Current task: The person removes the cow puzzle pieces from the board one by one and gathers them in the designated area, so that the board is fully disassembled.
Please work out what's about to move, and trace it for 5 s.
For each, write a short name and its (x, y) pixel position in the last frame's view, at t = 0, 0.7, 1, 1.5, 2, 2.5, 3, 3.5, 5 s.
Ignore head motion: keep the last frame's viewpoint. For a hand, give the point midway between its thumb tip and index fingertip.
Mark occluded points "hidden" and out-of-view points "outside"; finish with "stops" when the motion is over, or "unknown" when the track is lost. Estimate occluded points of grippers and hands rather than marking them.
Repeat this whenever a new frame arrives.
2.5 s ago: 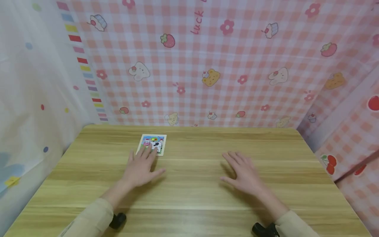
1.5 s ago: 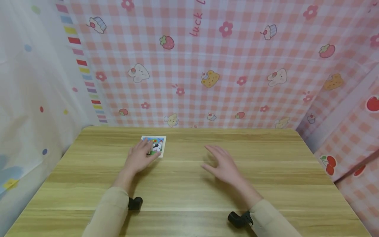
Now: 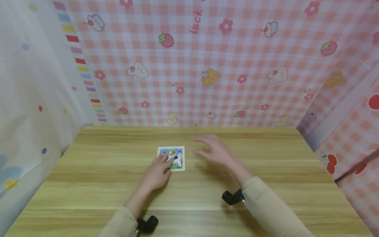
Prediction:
wooden cow puzzle board: (171, 159) (190, 170) (197, 175) (200, 179) stops
blue puzzle piece with cow ear: (163, 151) (181, 162) (188, 166) (190, 169) stops
blue puzzle piece with yellow and red trees: (171, 152) (190, 163) (197, 167) (199, 170) stops
blue puzzle piece with red roof: (179, 152) (198, 162) (205, 167) (208, 170) stops
left hand: (172, 163) (189, 175) (197, 181) (199, 184) (189, 182) (188, 185) stops
right hand: (194, 144) (202, 151) (204, 153) (203, 155) (197, 159) (192, 164) (190, 167) stops

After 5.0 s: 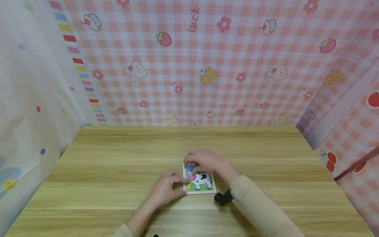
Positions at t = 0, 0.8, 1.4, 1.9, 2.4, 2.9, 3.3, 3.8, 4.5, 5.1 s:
blue puzzle piece with cow ear: (189, 169) (189, 168) (191, 168) (207, 163) (233, 162) (244, 161) stops
left hand: (187, 185) (188, 185) (187, 185) (187, 179) stops
right hand: (187, 168) (187, 165) (188, 164) (206, 159) (229, 157) (240, 156) (240, 156) (239, 156) (239, 152) (229, 153)

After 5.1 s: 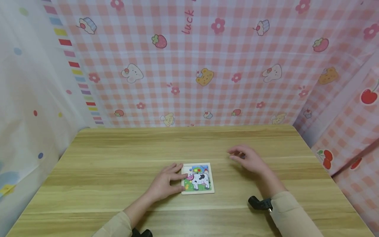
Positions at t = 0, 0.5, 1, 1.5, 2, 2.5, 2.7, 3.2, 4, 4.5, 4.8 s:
right hand: (227, 153) (212, 160) (199, 164) (194, 168) (191, 170) (191, 170) (191, 169) (191, 169) (191, 169) (191, 168) (193, 165)

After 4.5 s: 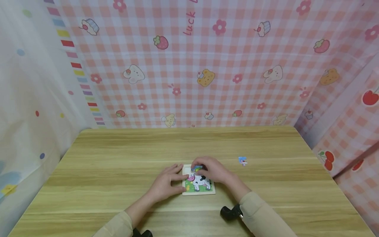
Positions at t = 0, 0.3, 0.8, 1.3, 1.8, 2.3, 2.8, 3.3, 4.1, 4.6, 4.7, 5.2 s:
blue puzzle piece with yellow and red trees: (198, 168) (199, 166) (216, 165) (239, 164) (256, 163) stops
right hand: (192, 169) (194, 165) (211, 163) (234, 161) (249, 160) (249, 158) (248, 157) (249, 154) (233, 157) (217, 163) (215, 165) (205, 169)

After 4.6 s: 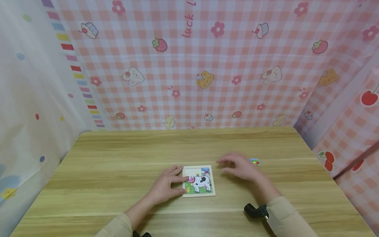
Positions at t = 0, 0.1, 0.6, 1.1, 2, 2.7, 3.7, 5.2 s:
blue puzzle piece with red roof: (205, 172) (205, 172) (205, 172) (206, 172) (206, 171) (206, 171) (205, 169) (245, 165)
right hand: (217, 165) (215, 166) (205, 170) (202, 174) (202, 174) (201, 170) (202, 166) (240, 159)

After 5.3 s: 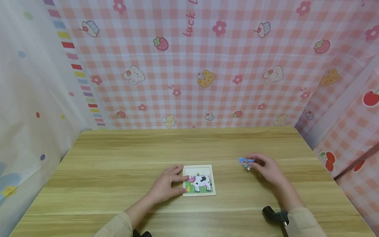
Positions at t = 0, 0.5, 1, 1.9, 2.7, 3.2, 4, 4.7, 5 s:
blue puzzle piece with red roof: (249, 164) (267, 162) stops
right hand: (244, 159) (260, 156) (262, 157) (261, 157) (251, 156) (228, 162) (201, 172) (191, 175) (190, 175)

